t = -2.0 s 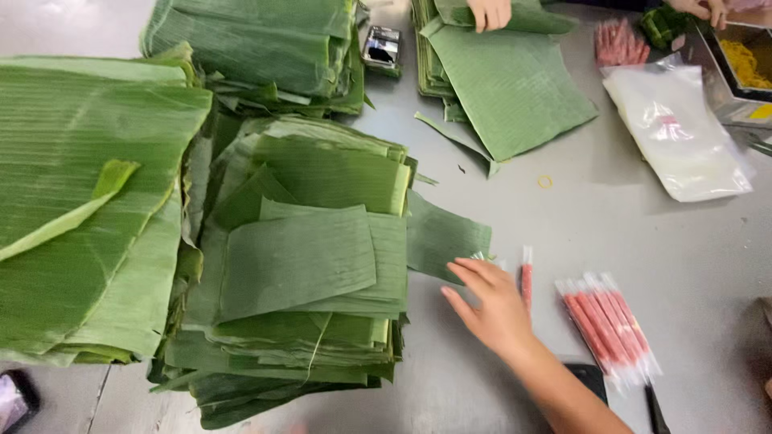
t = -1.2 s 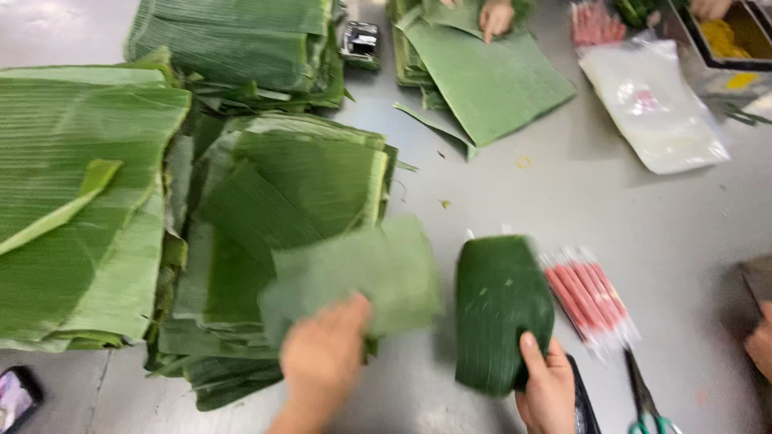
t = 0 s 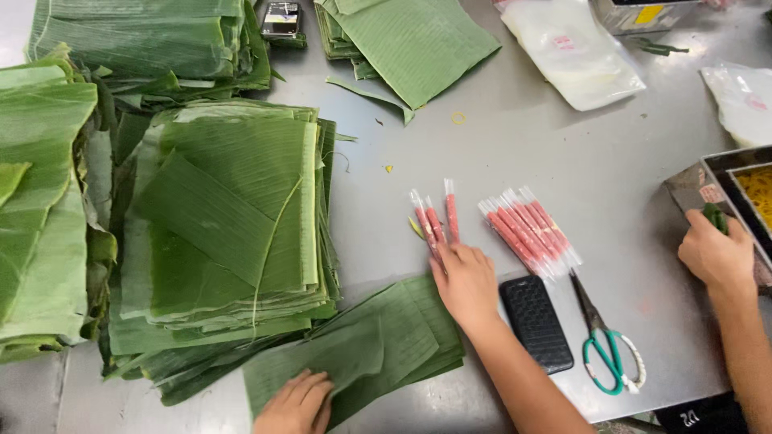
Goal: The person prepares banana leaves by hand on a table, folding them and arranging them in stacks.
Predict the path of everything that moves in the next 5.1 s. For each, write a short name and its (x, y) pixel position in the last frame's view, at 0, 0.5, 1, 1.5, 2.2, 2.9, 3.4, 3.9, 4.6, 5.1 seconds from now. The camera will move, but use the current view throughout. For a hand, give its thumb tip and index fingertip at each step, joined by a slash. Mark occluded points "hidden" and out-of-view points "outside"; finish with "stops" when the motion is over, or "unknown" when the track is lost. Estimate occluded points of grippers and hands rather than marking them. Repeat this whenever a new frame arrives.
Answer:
grey-green banana leaf piece: (314, 371) (340, 364) (359, 360) (375, 339) (375, 324) (381, 309) (399, 320) (477, 276) hidden hidden
small stack of cut banana leaf pieces: (413, 332) (413, 332) (413, 332) (413, 332) (413, 332) (413, 332) (413, 332) (413, 332) (413, 332) (395, 326)
wrapped pink sausage stick: (425, 225) (420, 283) hidden hidden hidden hidden hidden hidden hidden hidden
left hand: (332, 406)/(332, 384) (348, 403)/(345, 392) (354, 369)/(353, 352) (353, 367)/(350, 353) (343, 366)/(340, 355) (343, 336)/(340, 319) (379, 343)/(377, 307) (440, 311)/(438, 273) (411, 379)/(414, 332) (372, 369)/(371, 353)
right hand: (437, 266)/(443, 250) (443, 314)/(444, 301) (391, 373)/(384, 357) (410, 352)/(402, 345) (405, 339)/(402, 318) (423, 313)/(417, 284) (429, 328)/(432, 282) (510, 266)/(506, 248) (696, 231)/(718, 222) (410, 336)/(406, 292)

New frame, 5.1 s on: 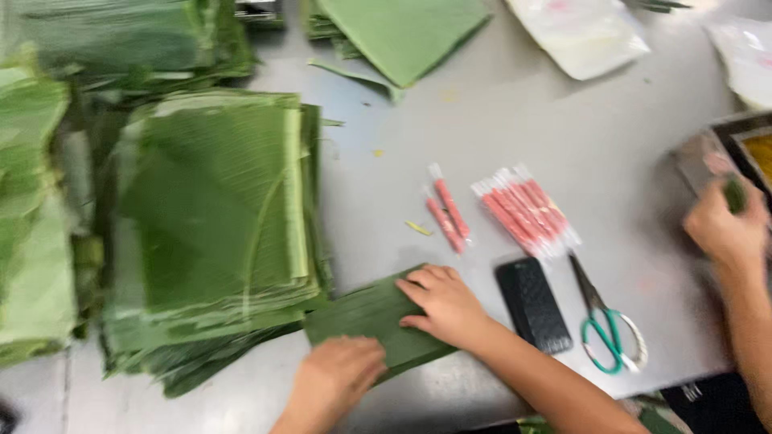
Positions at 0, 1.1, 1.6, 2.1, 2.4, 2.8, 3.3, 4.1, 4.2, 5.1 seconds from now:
small stack of cut banana leaf pieces: (380, 325) (379, 348) stops
dark green banana leaf strip: (187, 211) (148, 354) (309, 336) (296, 365) (333, 354) (331, 345) (347, 350) (373, 339) (372, 342) (363, 324)
wrapped pink sausage stick: (444, 223) (444, 223) (444, 223) (444, 223) (444, 223) (454, 218) (380, 318) hidden hidden hidden
left hand: (367, 360)/(365, 344) (198, 346)/(214, 315) (307, 336)/(329, 331) (295, 379)/(302, 355) (346, 387)/(350, 354) (336, 367)/(338, 354) (359, 374)/(363, 360) (351, 370)/(349, 359) (350, 370)/(346, 354) (334, 357)/(326, 346)
right hand: (405, 325)/(400, 281) (396, 383)/(406, 397) (419, 395)/(437, 425) (516, 403)/(521, 402) (454, 288)/(458, 271) (461, 240)/(475, 225) (401, 335)/(396, 320) (406, 360)/(397, 346) (408, 356)/(397, 346) (404, 336)/(399, 316)

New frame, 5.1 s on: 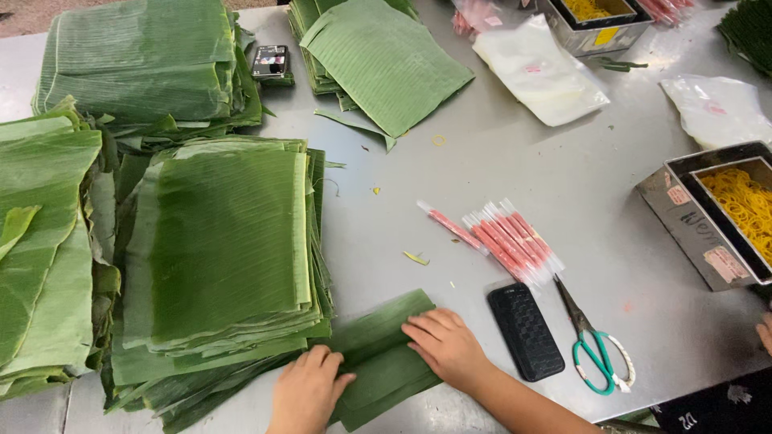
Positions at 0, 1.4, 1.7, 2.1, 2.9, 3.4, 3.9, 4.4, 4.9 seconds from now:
small stack of cut banana leaf pieces: (384, 376) (384, 376) (384, 376) (384, 376) (384, 376) (384, 376) (384, 376) (385, 371) (413, 390)
dark green banana leaf strip: (374, 338) (443, 328) outside hidden hidden hidden hidden hidden hidden
wrapped pink sausage stick: (455, 229) (455, 229) (455, 229) (455, 229) (455, 229) (447, 233) (481, 256) stops
batch of large banana leaves: (220, 251) (220, 251) (220, 251) (220, 251) (220, 251) (220, 251) (225, 248) (228, 237) (233, 278)
glossy dark green banana leaf sheet: (230, 241) (230, 241) (230, 241) (230, 241) (230, 241) (230, 241) (232, 237) (234, 224) (243, 257)
left hand: (345, 373)/(338, 363) (417, 357)/(416, 324) (388, 382)/(392, 356) (387, 392)/(390, 372) (397, 416)/(409, 388) (282, 364)/(259, 322) (238, 341)/(254, 289) (233, 307)/(233, 275) (250, 349)/(261, 310)
right hand: (412, 349)/(407, 329) (477, 307)/(472, 283) outside (734, 238)/(760, 229) (497, 274)/(502, 253) (463, 252)/(475, 241) (510, 261)/(521, 249) (426, 357)/(423, 321) (475, 357)/(465, 338)

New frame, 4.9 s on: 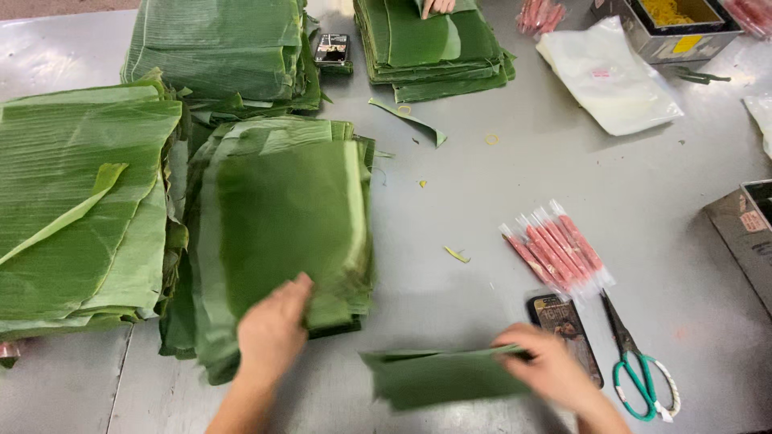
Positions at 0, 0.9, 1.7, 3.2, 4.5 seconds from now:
small stack of cut banana leaf pieces: (444, 376) (422, 358) (429, 336) (440, 320) (440, 320)
wrapped pink sausage stick: (527, 258) (527, 258) hidden (417, 349) hidden
batch of large banana leaves: (283, 247) (394, 357) (400, 362) stops
glossy dark green banana leaf sheet: (293, 229) (406, 286) (524, 199) hidden hidden
olive green banana leaf piece: hidden (425, 357) (422, 333) (395, 328) (407, 322)
left hand: (294, 314)/(307, 279) (416, 384)/(418, 346) (421, 326)/(416, 316) (397, 370)/(402, 354) (382, 356)/(377, 347)
right hand: (509, 354)/(501, 335) (467, 305)/(479, 280) (582, 251)/(578, 251) (441, 372)/(437, 344) (439, 333)/(437, 321)

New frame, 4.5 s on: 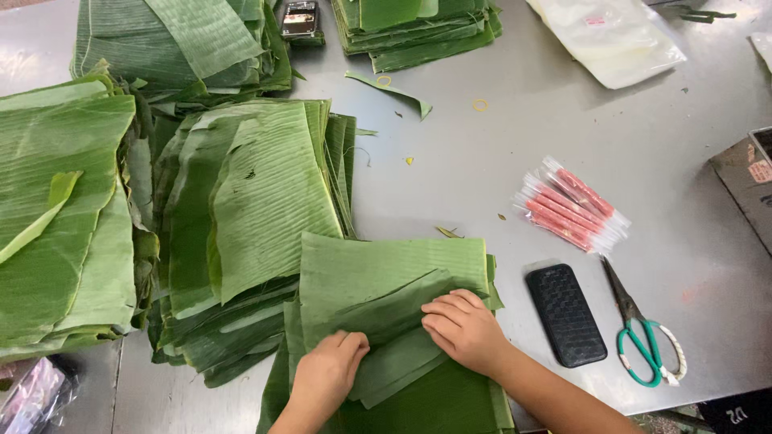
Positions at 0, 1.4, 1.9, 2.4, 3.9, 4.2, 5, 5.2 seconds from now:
olive green banana leaf piece: (392, 316) (425, 329) (454, 327) hidden hidden hidden hidden hidden
light green banana leaf piece: (398, 364) (398, 364) (398, 364) (391, 322) (381, 325) (383, 339) (408, 326) (406, 335)
left hand: (369, 353)/(363, 344) (408, 360)/(397, 320) (429, 377)/(418, 324) (384, 362)/(394, 341) (368, 373)/(379, 347) (368, 390)/(387, 362) (397, 355)/(389, 330) (397, 382)/(409, 361)
right hand: (427, 324)/(423, 312) (444, 319)/(431, 298) (486, 309)/(474, 298) outside (476, 308)/(476, 295) (565, 230)/(575, 222) (432, 357)/(426, 343) (428, 367)/(418, 352)

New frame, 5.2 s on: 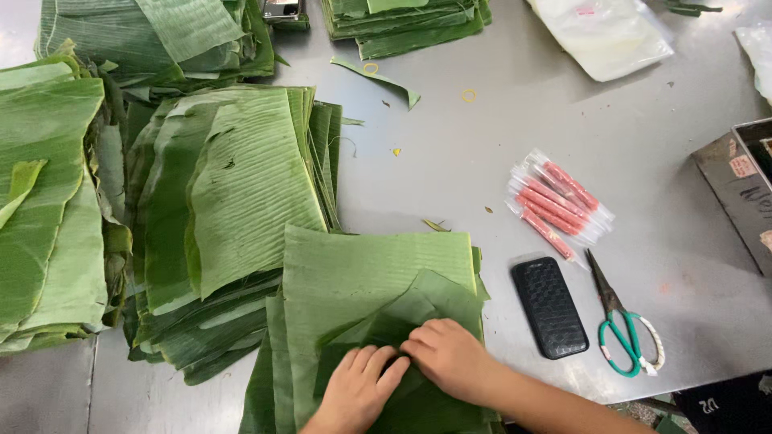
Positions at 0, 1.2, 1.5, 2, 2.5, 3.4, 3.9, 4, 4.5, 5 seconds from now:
small stack of cut banana leaf pieces: (404, 374) (404, 374) (404, 374) (404, 374) (404, 374) (401, 332) (389, 340) (391, 347) (388, 340) (384, 335)
pale green banana leaf sheet: (376, 265) (376, 265) (376, 265) (376, 265) (376, 265) (376, 265) (376, 265) (376, 265) (381, 275) (771, 255)
light green banana leaf piece: (396, 332) (387, 324) (389, 318) (401, 305) (423, 301) outside hidden hidden hidden hidden
left hand: (386, 378)/(399, 357) (356, 348)/(351, 334) (354, 342)/(351, 321) (373, 332)/(362, 290) (397, 326)/(381, 287) (412, 383)/(426, 338) (401, 364)/(414, 335) (409, 367)/(417, 333) (436, 330)/(414, 297) (430, 347)/(424, 316)
right hand: (417, 363)/(407, 348) (426, 319)/(421, 297) (434, 314)/(423, 294) (448, 288)/(441, 259) (450, 319)/(454, 274) outside (630, 207)/(628, 199) (584, 220)/(577, 207) (483, 260)/(478, 248) outside

